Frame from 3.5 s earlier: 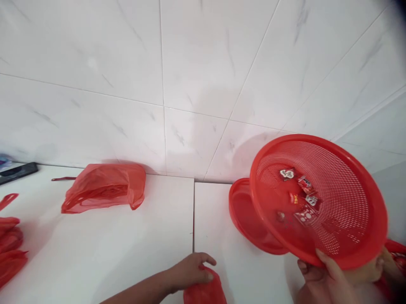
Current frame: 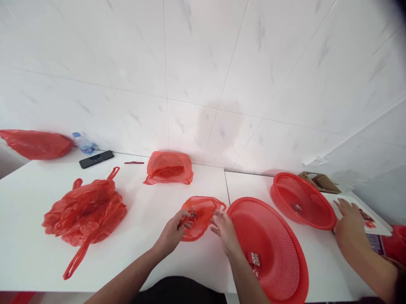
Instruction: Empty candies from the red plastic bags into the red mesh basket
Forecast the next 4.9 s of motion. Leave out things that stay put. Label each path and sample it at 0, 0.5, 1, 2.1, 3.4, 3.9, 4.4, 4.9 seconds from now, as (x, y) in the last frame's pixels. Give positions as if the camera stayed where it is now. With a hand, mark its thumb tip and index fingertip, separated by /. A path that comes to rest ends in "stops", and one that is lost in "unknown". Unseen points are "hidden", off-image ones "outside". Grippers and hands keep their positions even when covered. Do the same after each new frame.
red plastic bag: (202, 217) (198, 215) (196, 216) (194, 216) (189, 219) stops
bunch of wrapped candies: (254, 263) (248, 260) (243, 260) (240, 252) (178, 224) (181, 223) (180, 222) (177, 223)
left hand: (182, 230)/(190, 219) (178, 232)/(186, 221) (176, 233)/(183, 221) (171, 232)/(180, 219) (168, 233)/(177, 216) (165, 233)/(172, 216) stops
right hand: (216, 215)/(216, 212) (247, 266)/(251, 256) (245, 249)/(246, 248) (235, 233)/(236, 233) unknown

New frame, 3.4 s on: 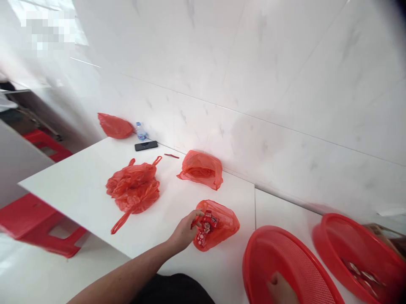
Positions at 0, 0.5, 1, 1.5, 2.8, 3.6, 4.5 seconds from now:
red plastic bag: (214, 225) (213, 225) (214, 225) (215, 225) (216, 243) (209, 254) (213, 245)
left hand: (193, 230)/(204, 217) (190, 229)/(199, 216) (191, 228)/(200, 215) (192, 228)/(202, 214) (213, 234)/(223, 231) (208, 227)/(208, 229) (204, 233)/(205, 232)

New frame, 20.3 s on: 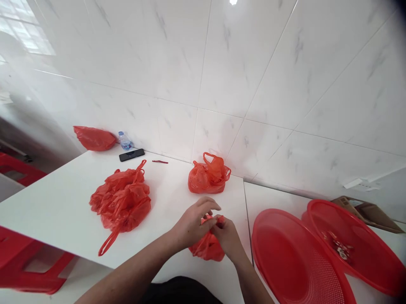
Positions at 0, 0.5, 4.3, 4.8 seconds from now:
red plastic bag: (216, 169) (216, 169) (221, 158) (221, 215)
left hand: (212, 221)/(221, 214) (204, 223)/(206, 224) (214, 151)/(214, 151) (226, 238)/(232, 235)
right hand: (210, 225)/(213, 232) (220, 221)/(208, 224) (215, 277)/(215, 245) (228, 222)/(221, 214)

